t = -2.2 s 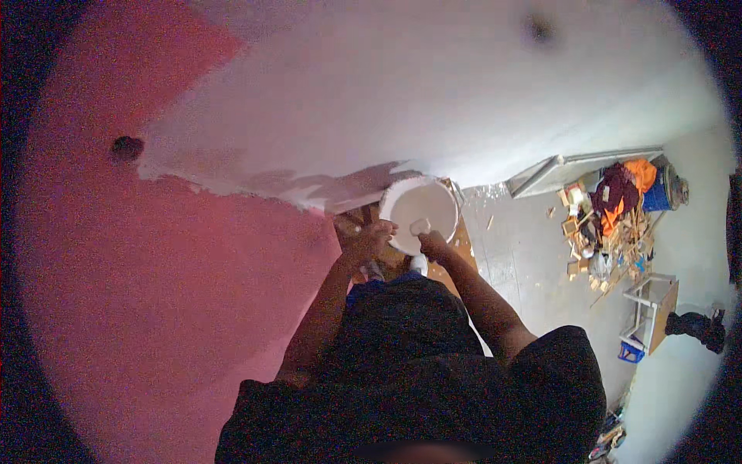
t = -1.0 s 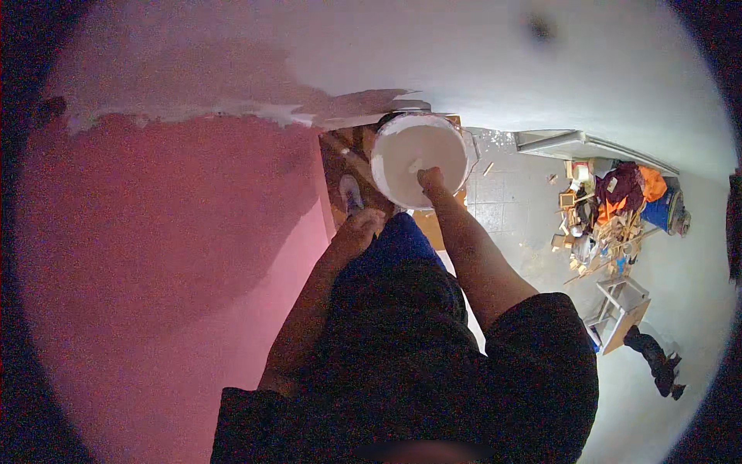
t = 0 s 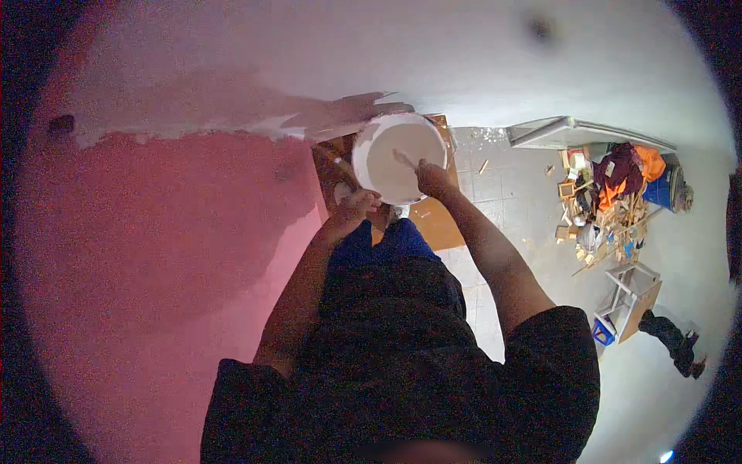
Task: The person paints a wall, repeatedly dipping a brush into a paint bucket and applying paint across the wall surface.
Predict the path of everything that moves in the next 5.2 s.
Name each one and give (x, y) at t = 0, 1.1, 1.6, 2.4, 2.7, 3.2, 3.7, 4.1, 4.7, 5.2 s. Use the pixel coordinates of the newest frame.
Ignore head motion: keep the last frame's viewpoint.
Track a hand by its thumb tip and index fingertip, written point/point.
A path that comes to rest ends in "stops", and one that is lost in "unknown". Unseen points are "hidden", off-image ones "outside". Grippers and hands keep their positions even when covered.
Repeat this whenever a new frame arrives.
flat paintbrush: (407, 161) (437, 170) (429, 174) (435, 169) (437, 180) (431, 167) (421, 166) (426, 133) (408, 67) hidden
left hand: (366, 194)/(379, 197) (374, 189)/(381, 192) (370, 191)/(376, 193) (377, 193)/(380, 195) (376, 189)/(382, 194) (379, 188)/(385, 192) (366, 187)/(374, 190) (394, 150)/(406, 151) (356, 110)/(379, 121) outside
right hand: (419, 180)/(421, 176) (441, 193)/(441, 186) (426, 182)/(427, 182) (447, 188)/(450, 182) (449, 207)/(448, 199) (436, 193)/(442, 189) (427, 188)/(430, 187) (430, 161)/(428, 166) (419, 113)/(405, 119) outside

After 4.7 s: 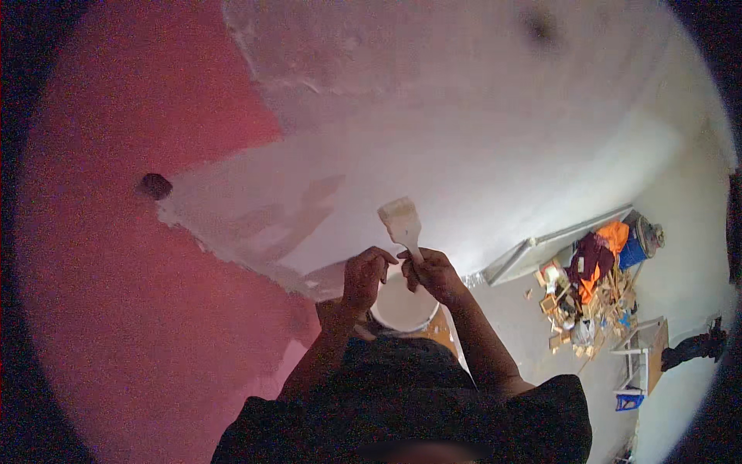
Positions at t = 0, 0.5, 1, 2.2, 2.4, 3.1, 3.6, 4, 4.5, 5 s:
flat paintbrush: (403, 227) (407, 127) hidden outside outside hidden outside hidden outside outside
left hand: (377, 254)/(389, 262) (305, 162)/(310, 145) unknown
right hand: (413, 254)/(404, 261) (430, 171)/(422, 169) unknown

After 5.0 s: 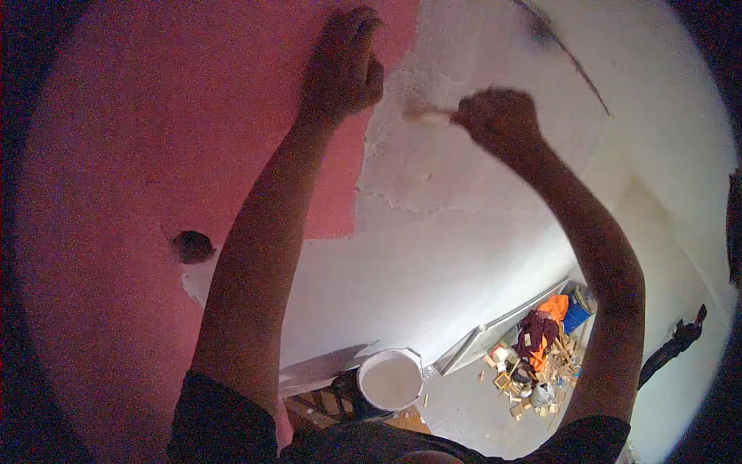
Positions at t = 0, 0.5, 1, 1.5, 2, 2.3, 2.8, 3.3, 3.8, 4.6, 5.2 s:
flat paintbrush: (431, 113) outside (433, 98) outside (414, 109) (428, 56) outside (414, 110) outside (420, 68) outside
left hand: (371, 56)/(376, 22) (363, 58)/(370, 22) (369, 64)/(376, 19) (361, 65)/(368, 19) (364, 64)/(369, 20) (366, 65)/(375, 21) (364, 64)/(370, 19) (356, 62)/(363, 16) (357, 58)/(363, 16) (368, 62)/(376, 21) (366, 64)/(376, 24)
right hand: (458, 117)/(472, 116) (471, 1)/(490, 4) (466, 103)/(479, 106) outside (442, 138)/(447, 130) (457, 54)/(476, 55) outside (440, 117)/(458, 116) outside (451, 70)/(468, 68) (450, 21)/(459, 18)

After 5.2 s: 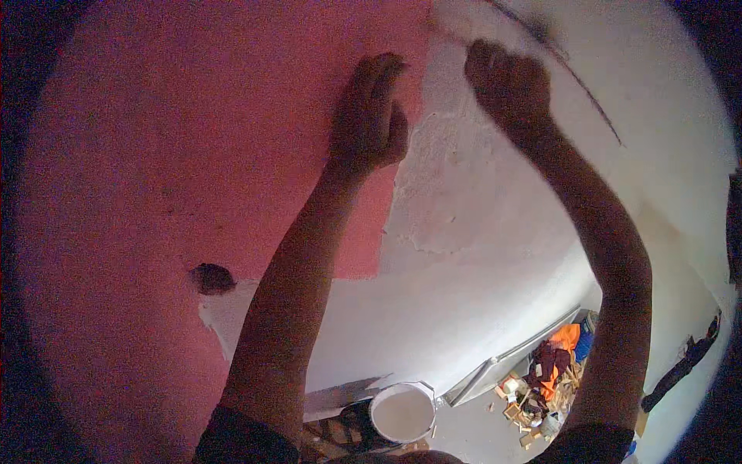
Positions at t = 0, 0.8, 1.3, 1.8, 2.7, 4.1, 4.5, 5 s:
flat paintbrush: (451, 32) outside (436, 163) outside (454, 125) hidden (406, 211) (450, 35)
left hand: (396, 108)/(408, 68) (390, 104)/(401, 62) (385, 99)/(388, 56) (390, 108)/(402, 65) (387, 106)/(397, 68) (366, 130)/(375, 93) (351, 127)/(358, 90) (357, 125)/(365, 91)
right hand: (477, 66)/(485, 62) outside (466, 179)/(481, 178) (509, 9)/(526, 10) (483, 128)/(498, 122) (496, 49)/(510, 51) (424, 240)/(434, 227) (479, 44)/(492, 49)

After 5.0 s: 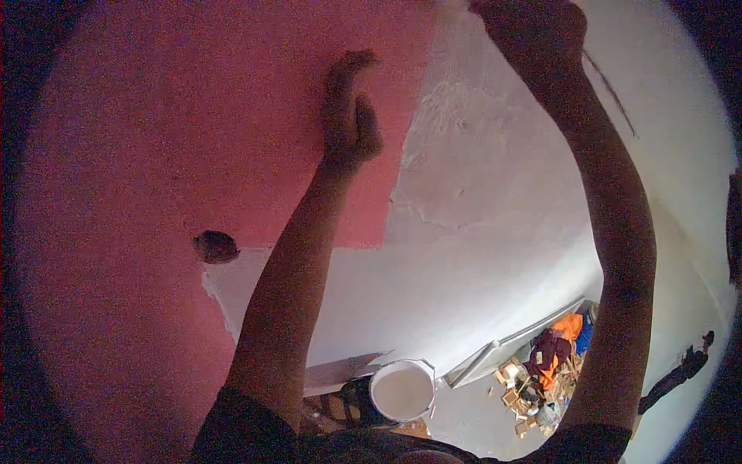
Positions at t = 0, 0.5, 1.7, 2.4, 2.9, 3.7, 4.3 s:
flat paintbrush: (458, 7) (418, 183) (443, 111) outside (448, 146) (392, 409) (379, 407)
left hand: (361, 95)/(370, 61) (364, 96)/(370, 63) (374, 109)/(386, 73) (377, 110)/(389, 70) (371, 114)/(376, 81) (394, 424)/(394, 416) (379, 424)/(376, 420)
right hand: (488, 17)/(502, 22) (438, 208)/(452, 207) (473, 125)/(487, 121) outside (475, 166)/(488, 164) (398, 414)/(406, 410) (385, 426)/(383, 423)

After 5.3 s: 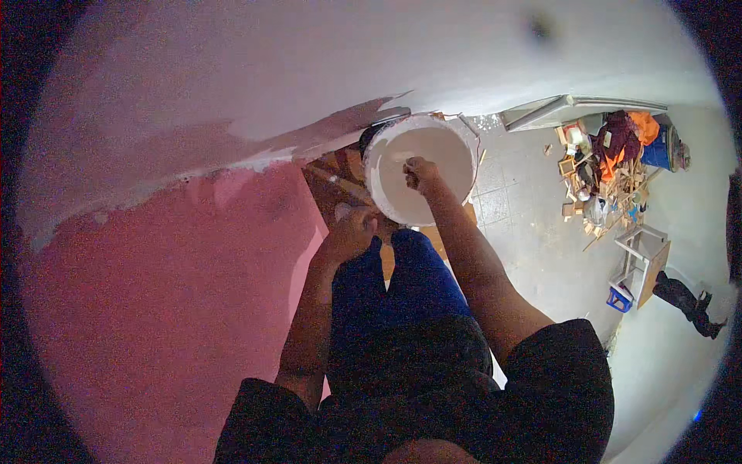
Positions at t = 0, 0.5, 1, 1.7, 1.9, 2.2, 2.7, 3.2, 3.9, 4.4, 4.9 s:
flat paintbrush: (402, 161) (394, 201) (395, 201) (403, 202) (409, 195) (403, 196) (415, 195) (403, 199) (398, 184) (378, 188) (404, 146)
left hand: (372, 221)/(373, 210) (360, 228)/(359, 221) (361, 230)/(342, 207) (365, 227)/(342, 208) (367, 225)/(347, 204) (344, 211)/(340, 206) (335, 208)/(342, 203) (338, 190)/(341, 185) (352, 202)/(357, 195) (339, 207)/(346, 203) (407, 206)/(402, 189)
right hand: (403, 166)/(404, 170) (383, 212)/(393, 218) (377, 224)/(391, 221) (380, 231)/(382, 220) (382, 225)/(389, 220) (386, 229)/(382, 217) (393, 235)/(397, 226) (395, 218)/(402, 218) (379, 219)/(383, 214) (374, 207)/(379, 205) (420, 201)/(406, 207)

